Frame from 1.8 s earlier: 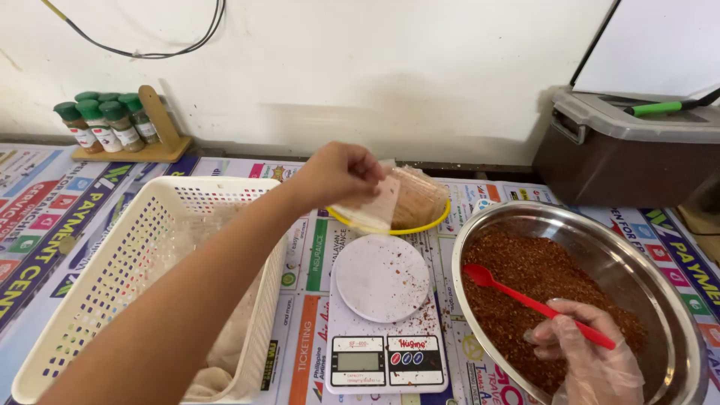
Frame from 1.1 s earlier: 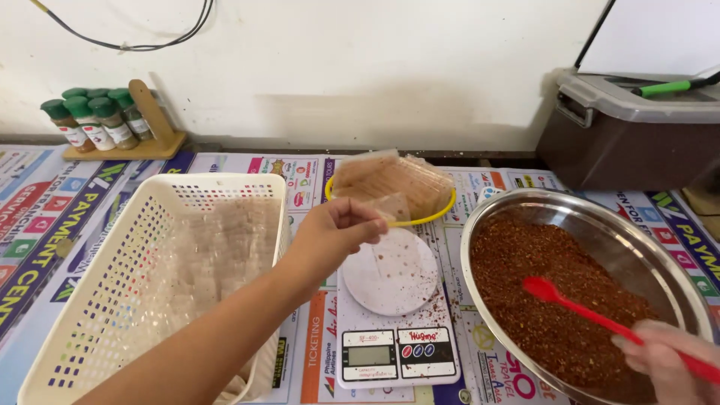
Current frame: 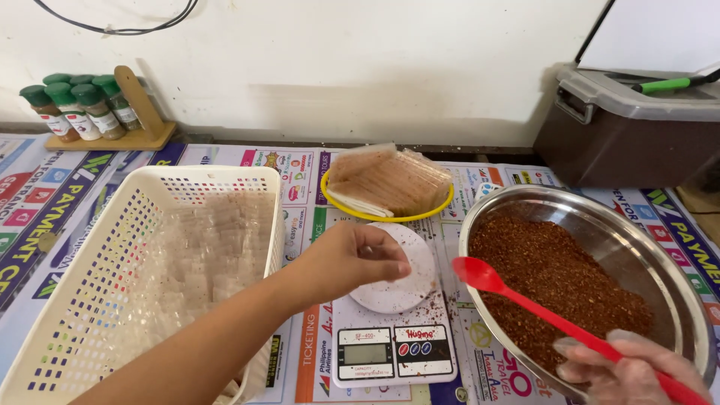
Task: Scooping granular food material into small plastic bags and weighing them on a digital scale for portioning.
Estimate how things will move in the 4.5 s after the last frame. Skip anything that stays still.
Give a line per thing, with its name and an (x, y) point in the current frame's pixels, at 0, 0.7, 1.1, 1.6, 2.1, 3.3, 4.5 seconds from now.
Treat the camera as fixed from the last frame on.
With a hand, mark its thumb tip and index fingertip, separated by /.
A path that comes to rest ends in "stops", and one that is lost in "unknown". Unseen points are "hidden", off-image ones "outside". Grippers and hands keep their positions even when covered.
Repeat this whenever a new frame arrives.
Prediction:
long red plastic spoon: (568, 327) (565, 334) (500, 326) (507, 309) (541, 322) (627, 314) (606, 316)
small clear plastic bag: (403, 268) (427, 273) (418, 290) (422, 298) (412, 289) (421, 279) (415, 290)
left hand: (408, 272)/(402, 273) (408, 274)/(392, 287) (415, 300)/(405, 290) (409, 333)/(420, 277) (405, 314)/(411, 272) (413, 311)/(413, 264) (410, 313)/(413, 276)
right hand: (631, 368)/(612, 339) (637, 362)/(586, 365) (551, 346)/(534, 320) (560, 322)/(542, 305) (607, 341)/(578, 325) (664, 346)/(640, 323) (688, 342)/(648, 323)

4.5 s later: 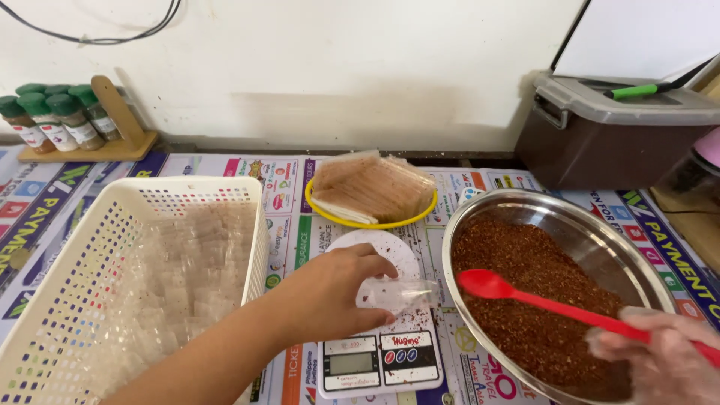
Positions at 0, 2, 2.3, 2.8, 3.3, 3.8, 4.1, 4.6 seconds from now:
long red plastic spoon: (583, 315) (600, 309) (596, 346) (643, 299) (612, 295) (575, 298) (605, 294) (560, 285)
small clear plastic bag: (397, 296) (388, 275) stops
left hand: (392, 320)/(395, 282) (375, 298)/(374, 259) (377, 299)/(374, 262) (373, 299)/(371, 262) (375, 301)/(372, 262) stops
right hand: (658, 337)/(622, 320) (651, 310)/(643, 308) (617, 329)/(606, 335) (690, 304)/(665, 315) (660, 290)/(628, 292) (619, 293)/(594, 295) (653, 288)/(625, 291) (597, 286)/(571, 285)

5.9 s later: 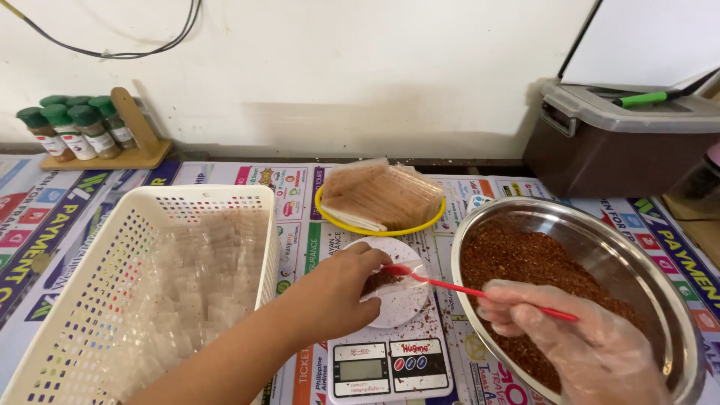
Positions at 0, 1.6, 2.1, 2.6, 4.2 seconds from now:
long red plastic spoon: (478, 294) (518, 363) (515, 360) (512, 358) (503, 358)
left hand: (371, 301)/(392, 275) (364, 277)/(365, 247) (329, 273)/(367, 261) (339, 284)/(371, 264) (358, 292)/(371, 246)
right hand: (519, 312)/(495, 286) (560, 385)/(548, 376) unknown

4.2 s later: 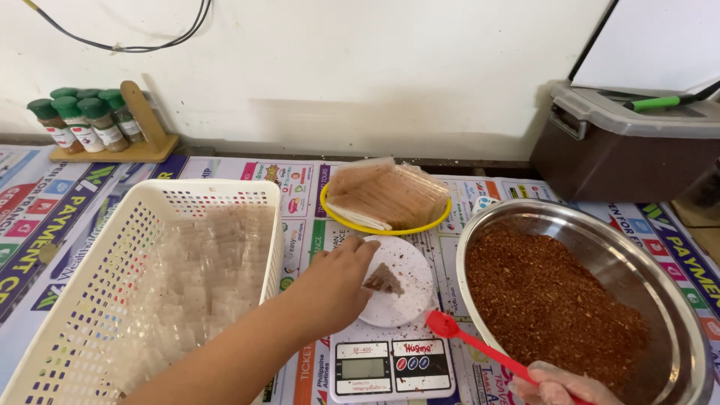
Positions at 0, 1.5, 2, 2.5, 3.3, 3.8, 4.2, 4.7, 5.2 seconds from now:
long red plastic spoon: (506, 361) (608, 310) (593, 321) (589, 321) (565, 303) stops
small clear plastic bag: (388, 281) (386, 267) (377, 272) (381, 263) (198, 212) (173, 237) (176, 274) hidden hidden
left hand: (362, 290)/(376, 244) (368, 258)/(374, 264) (374, 266)/(373, 260) (370, 264)/(372, 270) (188, 199)/(194, 202) (162, 225)/(171, 230) (163, 259)/(171, 268) (168, 281)/(191, 245) (184, 296)/(201, 251)
right hand: (550, 386)/(530, 366) (661, 346)/(632, 314) (636, 340)/(614, 328) (631, 345)/(611, 326) (601, 321)/(582, 302) stops

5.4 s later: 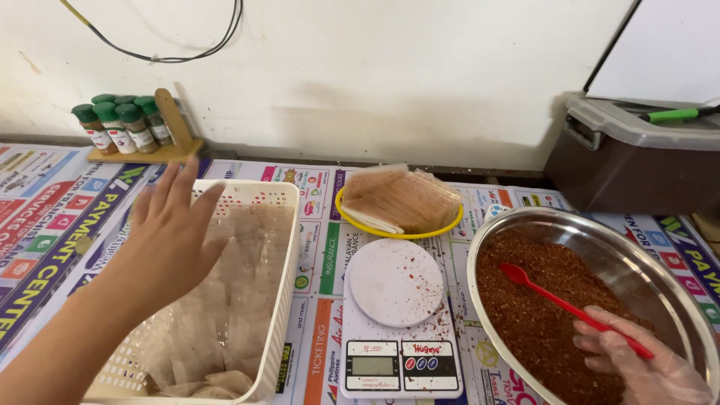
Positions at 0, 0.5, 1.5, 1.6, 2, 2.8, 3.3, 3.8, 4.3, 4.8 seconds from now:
long red plastic spoon: (574, 311) (574, 312) (570, 312) (570, 310) (571, 311) (568, 310) (589, 316) (595, 323) (487, 317) (482, 311)
small clear plastic bag: hidden hidden hidden hidden hidden (394, 201) (408, 194) (409, 275) (418, 298) (423, 294)
left hand: (226, 240)/(224, 187) (372, 203)/(390, 189) (366, 219)/(391, 188) (358, 202)/(381, 187) (346, 203)/(364, 201) (386, 205)/(391, 205) (392, 208)/(379, 218) (392, 283)/(393, 285) (404, 318)/(407, 296) (396, 316)/(416, 261)
right hand: (605, 327)/(590, 309) (601, 331)/(590, 309) (597, 331)/(582, 309) (598, 329)/(584, 309) (597, 329)/(584, 309) (596, 328)/(582, 309) (607, 331)/(599, 317) (690, 364)/(647, 324) (535, 326)/(526, 308) (523, 323)/(516, 311)

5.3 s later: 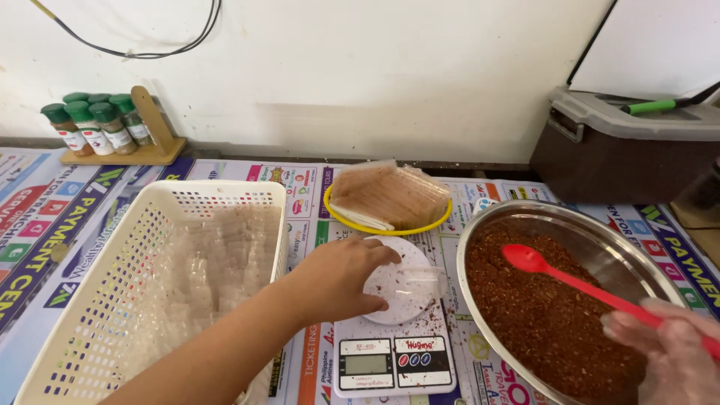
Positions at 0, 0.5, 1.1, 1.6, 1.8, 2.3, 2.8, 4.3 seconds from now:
long red plastic spoon: (608, 298) (583, 324) (591, 324) (618, 347) (589, 326) (585, 310) (601, 316) (595, 299)
left hand: (383, 309)/(395, 263) (398, 311)/(401, 267) (395, 305)/(399, 262) (392, 300)/(399, 258) (395, 302)/(399, 260) (391, 301)/(398, 260) stops
right hand: (682, 319)/(648, 303) (609, 322)/(589, 317) (624, 321)/(603, 317) (660, 328)/(633, 335) (623, 315)/(604, 316) (614, 310)/(598, 305) (652, 319)/(621, 315) (679, 311)/(643, 305)

